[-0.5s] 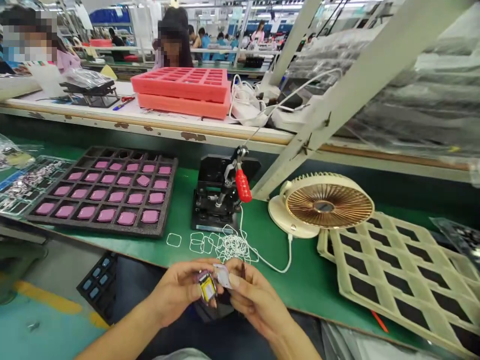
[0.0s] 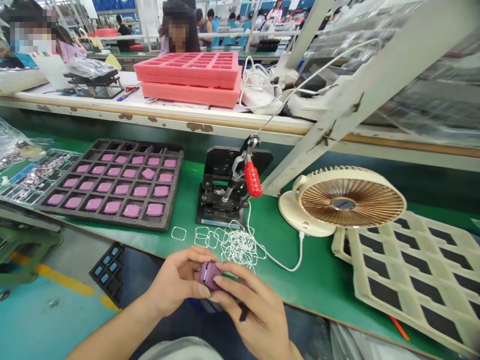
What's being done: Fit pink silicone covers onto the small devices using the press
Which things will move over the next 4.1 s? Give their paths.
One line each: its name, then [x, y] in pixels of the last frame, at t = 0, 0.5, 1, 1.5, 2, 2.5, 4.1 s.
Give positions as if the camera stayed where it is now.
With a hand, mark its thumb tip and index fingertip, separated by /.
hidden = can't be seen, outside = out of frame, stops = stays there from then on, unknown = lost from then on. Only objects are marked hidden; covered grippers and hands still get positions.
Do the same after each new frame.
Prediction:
small device with yellow-edged battery: [205, 275] [207, 276] [206, 262] [210, 270] [212, 250] hidden [218, 219]
pink device cover: [212, 275] [212, 276] [209, 259] [213, 268] [214, 248] hidden [219, 218]
red-handled press lever: [253, 179] [253, 179] [253, 179] [253, 179] [253, 179] [250, 181] [263, 115]
black tweezers: [244, 314] [238, 323] [220, 305] [223, 302] [269, 249] [256, 205] [260, 244]
left hand: [211, 298]/[207, 261] [212, 299]/[208, 261] [211, 268]/[213, 247] [209, 261]/[208, 252] [211, 249]/[224, 243] [225, 224]/[226, 223] [214, 224]/[221, 217]
right hand: [217, 290]/[214, 278] [221, 290]/[213, 279] [223, 280]/[212, 265] [215, 277]/[215, 285] [250, 235]/[246, 245] [245, 192]/[240, 168] [254, 234]/[245, 219]

